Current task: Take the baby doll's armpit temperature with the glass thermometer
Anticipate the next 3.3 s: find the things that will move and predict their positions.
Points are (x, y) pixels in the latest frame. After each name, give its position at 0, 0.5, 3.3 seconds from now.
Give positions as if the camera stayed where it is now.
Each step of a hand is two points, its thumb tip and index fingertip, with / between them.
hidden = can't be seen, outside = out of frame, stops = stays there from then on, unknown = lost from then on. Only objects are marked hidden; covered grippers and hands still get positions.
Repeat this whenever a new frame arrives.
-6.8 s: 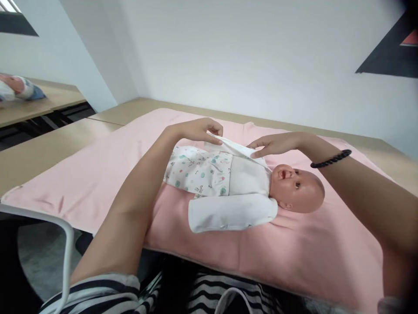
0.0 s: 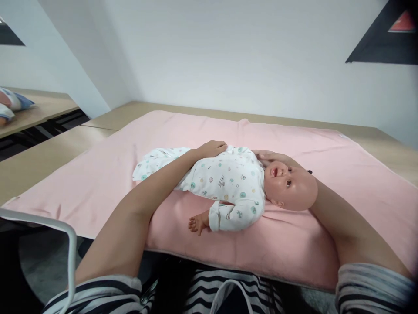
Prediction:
left hand: (228, 146)/(228, 151) (212, 172)/(215, 164) unknown
right hand: (260, 159)/(248, 158) (276, 182)/(254, 172) (255, 160)/(258, 159)

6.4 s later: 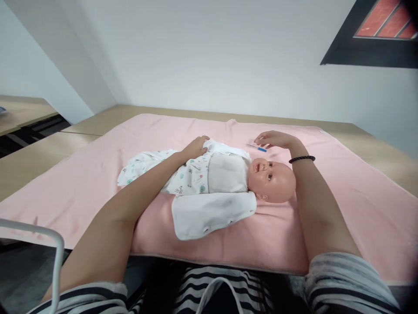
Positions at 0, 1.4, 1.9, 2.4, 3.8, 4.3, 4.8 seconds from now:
left hand: (206, 148)/(209, 140) (170, 138)/(177, 140) (203, 244)/(221, 244) (194, 227)/(205, 234) (227, 163)/(236, 157) (238, 176)/(238, 174) (240, 174)/(241, 170)
right hand: (256, 145)/(255, 145) (281, 178)/(253, 173) unknown

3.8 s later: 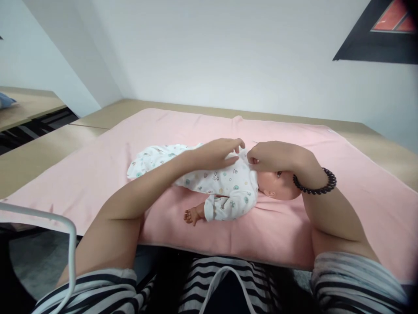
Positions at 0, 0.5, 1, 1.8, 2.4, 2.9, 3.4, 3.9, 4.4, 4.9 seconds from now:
left hand: (236, 159)/(245, 153) (245, 172)/(246, 170) (247, 170)/(248, 167) (250, 169)/(248, 165) (250, 170)/(247, 166) (245, 171)/(246, 167) (247, 169)/(250, 164) (249, 172)/(248, 160) (244, 172)/(248, 160) (244, 172)/(247, 162)

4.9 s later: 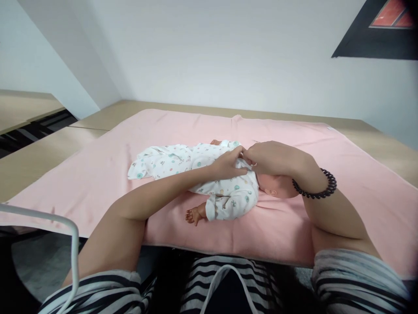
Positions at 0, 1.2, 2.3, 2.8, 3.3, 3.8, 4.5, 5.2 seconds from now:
left hand: (245, 171)/(247, 161) (246, 168)/(249, 160) (247, 166)/(243, 161) (247, 166)/(244, 160) (247, 170)/(244, 161) (231, 160)/(237, 158) (223, 167)/(233, 168) (231, 170)/(226, 173)
right hand: (259, 164)/(261, 165) (258, 165)/(259, 161) (259, 160)/(262, 159) (257, 161)/(262, 159) (258, 162)/(262, 158) (257, 159)/(260, 163) (250, 180)/(255, 182) (242, 183)/(250, 182)

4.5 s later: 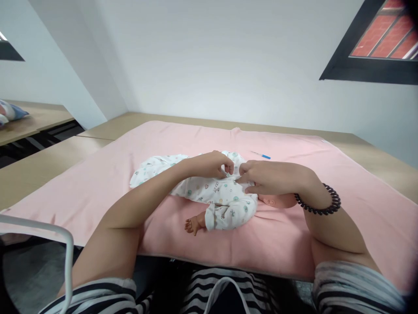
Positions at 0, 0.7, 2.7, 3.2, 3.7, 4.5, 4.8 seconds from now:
left hand: (223, 176)/(232, 177) (230, 179)/(225, 183) (228, 178)/(229, 176) (229, 177)/(225, 178) (216, 165)/(211, 170) (204, 170)/(210, 173) (203, 171)/(205, 174)

